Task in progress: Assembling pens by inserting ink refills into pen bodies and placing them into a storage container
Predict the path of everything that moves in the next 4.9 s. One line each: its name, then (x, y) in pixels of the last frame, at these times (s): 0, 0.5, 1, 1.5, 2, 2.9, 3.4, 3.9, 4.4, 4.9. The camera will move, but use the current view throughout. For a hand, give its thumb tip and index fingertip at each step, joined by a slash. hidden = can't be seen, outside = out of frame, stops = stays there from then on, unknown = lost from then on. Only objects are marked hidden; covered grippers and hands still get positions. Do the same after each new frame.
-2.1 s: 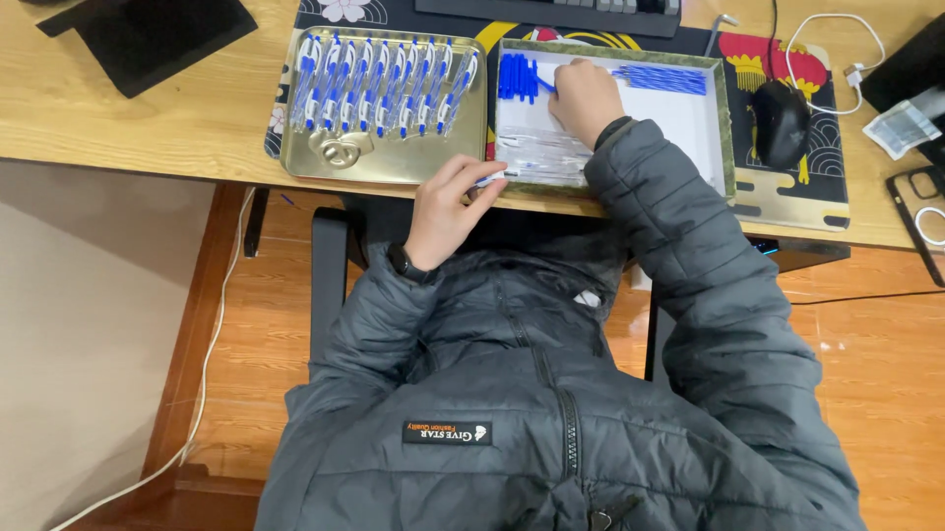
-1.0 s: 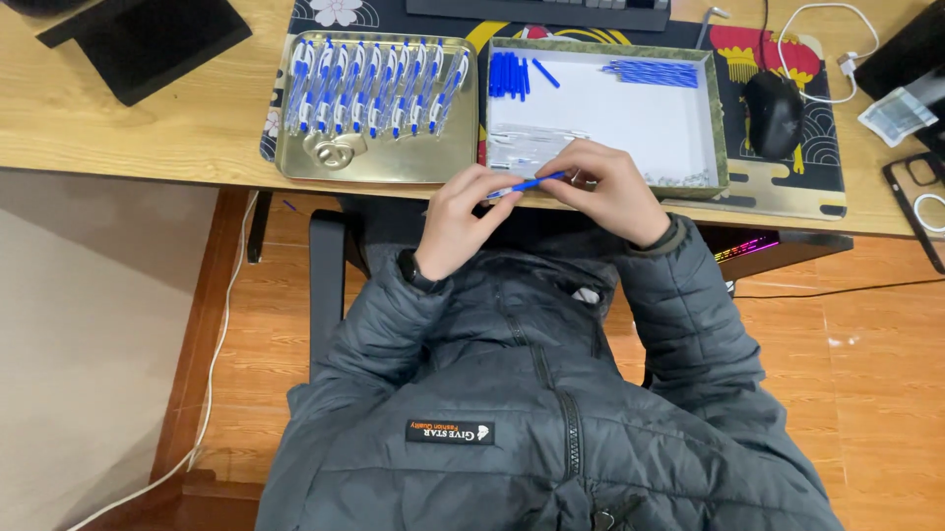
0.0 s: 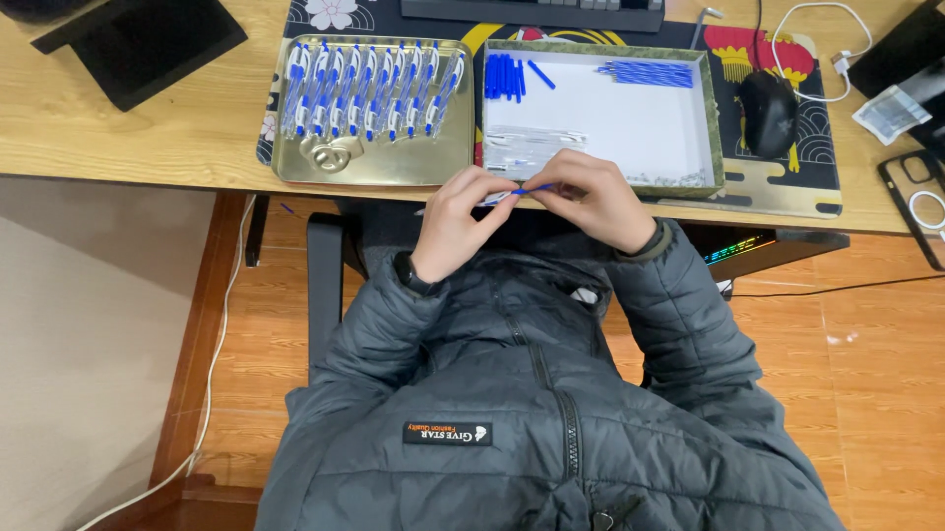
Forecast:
clear pen body with white and blue clip: (490, 199) (486, 194) (490, 202) (515, 207) (520, 217) (528, 213) (531, 200) (534, 204) stops
blue pen plunger: (533, 189) (525, 184) (519, 196) (544, 206) hidden hidden (557, 202) (559, 205) stops
left hand: (515, 197)/(516, 187) (508, 193)/(510, 182) (522, 206)/(509, 176) (520, 208)/(522, 197) (525, 214)/(533, 208) (527, 210)/(531, 201) (529, 205)/(528, 193) (536, 207)/(538, 189) (524, 202)/(526, 196) (531, 207)/(535, 196)
right hand: (532, 194)/(523, 184) (541, 184)/(537, 176) (524, 202)/(519, 190) (547, 210)/(544, 200) (550, 222)/(539, 214) (557, 207)/(535, 203) (580, 193)/(533, 190) (562, 195)/(535, 198) (579, 187)/(536, 188) (580, 189)/(543, 194)

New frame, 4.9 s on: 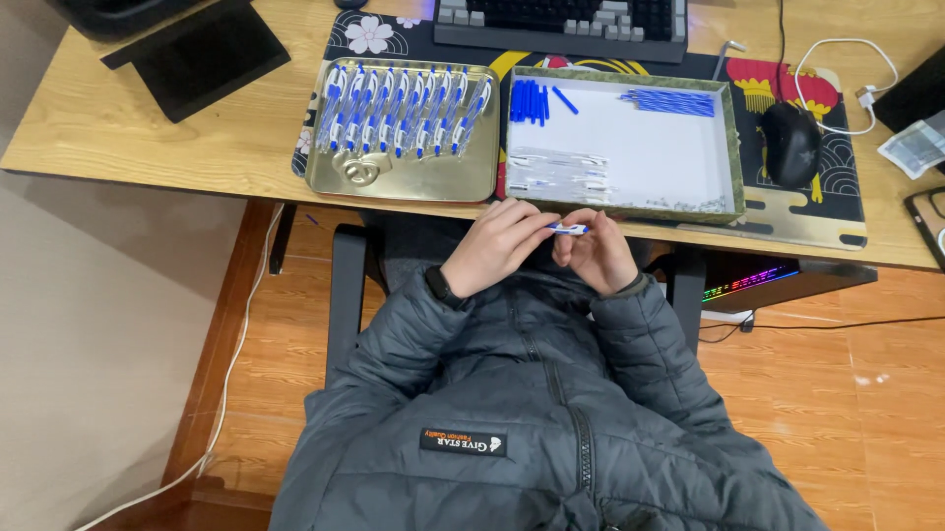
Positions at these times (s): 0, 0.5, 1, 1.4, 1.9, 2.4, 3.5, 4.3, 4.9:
clear pen body with white and blue clip: (560, 229) (560, 227) (355, 83) (332, 93) hidden hidden hidden hidden hidden
clear pen body with white and blue clip: hidden hidden hidden hidden hidden (536, 158) (540, 175) (473, 168) (474, 166)
left hand: (552, 229)/(556, 219) (546, 229)/(554, 215) (369, 102)/(360, 76) (388, 107)/(384, 100) (450, 161)/(456, 154) (462, 166)/(470, 156) (516, 196)/(520, 184) (480, 179)/(473, 166) (477, 175)/(475, 166)
right hand: (600, 214)/(563, 217) (603, 214)/(570, 213) (647, 216)/(621, 208) (623, 194)/(605, 198) (561, 155)/(556, 150) (558, 158)/(561, 151) (547, 188)/(545, 154) (699, 204)/(708, 201) (695, 202)/(708, 199)

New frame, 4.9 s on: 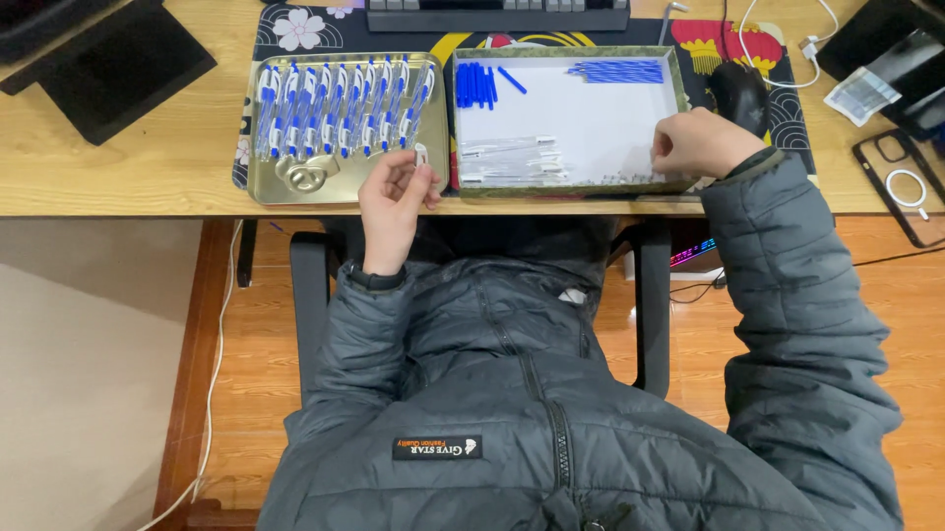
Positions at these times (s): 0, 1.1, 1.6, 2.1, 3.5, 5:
clear pen body with white and blue clip: (419, 158) (490, 195) (492, 202) (461, 187) (467, 192) (454, 191)
thin blue ink refill: hidden hidden hidden (579, 70) (550, 102) hidden
left hand: (424, 167)/(421, 157) (491, 202)/(490, 186) (492, 206)/(488, 200) (470, 188)/(466, 185) (477, 195)/(486, 173) (468, 193)/(472, 179)
right hand: (652, 168)/(665, 164) (524, 196)/(514, 187) (521, 198)/(517, 196) (593, 54)/(585, 75) (571, 106)/(570, 109) (513, 74)/(536, 76)

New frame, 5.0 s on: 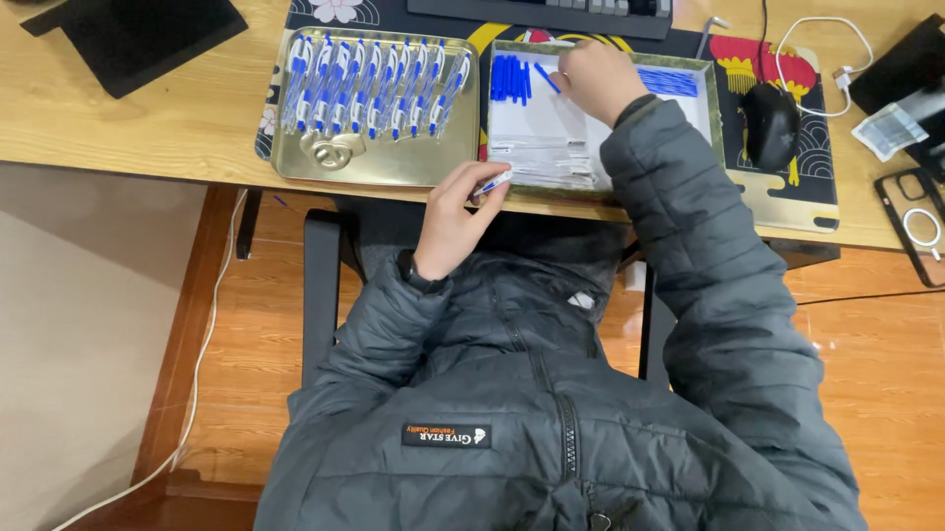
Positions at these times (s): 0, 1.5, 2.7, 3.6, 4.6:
clear pen body with white and blue clip: (490, 184) (484, 190) (497, 193) (519, 211) (531, 202)
blue pen plunger: (546, 77) (527, 173) (523, 189) (546, 217) (556, 203)
left hand: (504, 187)/(510, 173) (505, 186)/(508, 178) (519, 195)/(520, 180) (513, 204)/(525, 202) (523, 209)/(532, 195)
right hand: (552, 72)/(574, 77) (542, 176)/(531, 169) (532, 189)/(528, 188) (545, 222)/(534, 213) (577, 209)/(552, 190)

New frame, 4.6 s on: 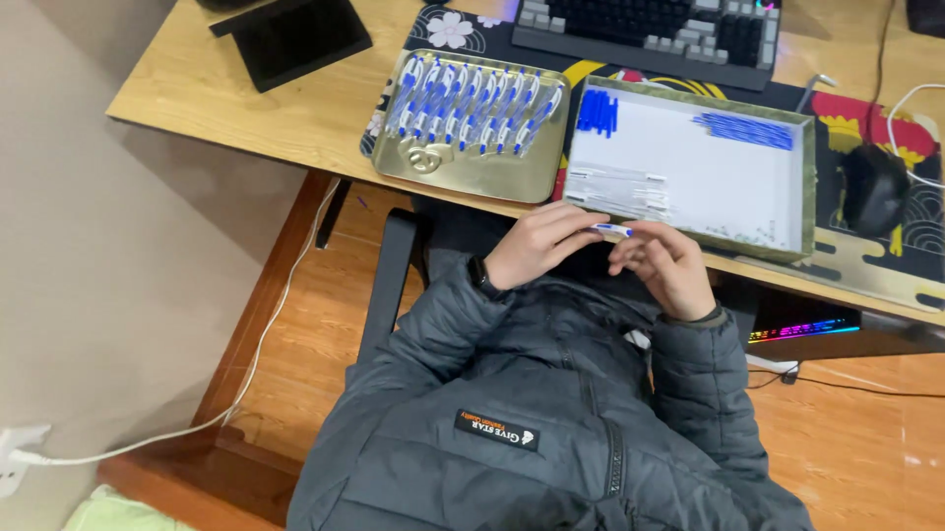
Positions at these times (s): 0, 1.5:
clear pen body with white and blue clip: (604, 229) (554, 167)
blue pen plunger: (629, 232) (577, 157)
left hand: (596, 232)/(606, 220) (550, 182)/(556, 167)
right hand: (648, 243)/(625, 222) (683, 238)/(650, 210)

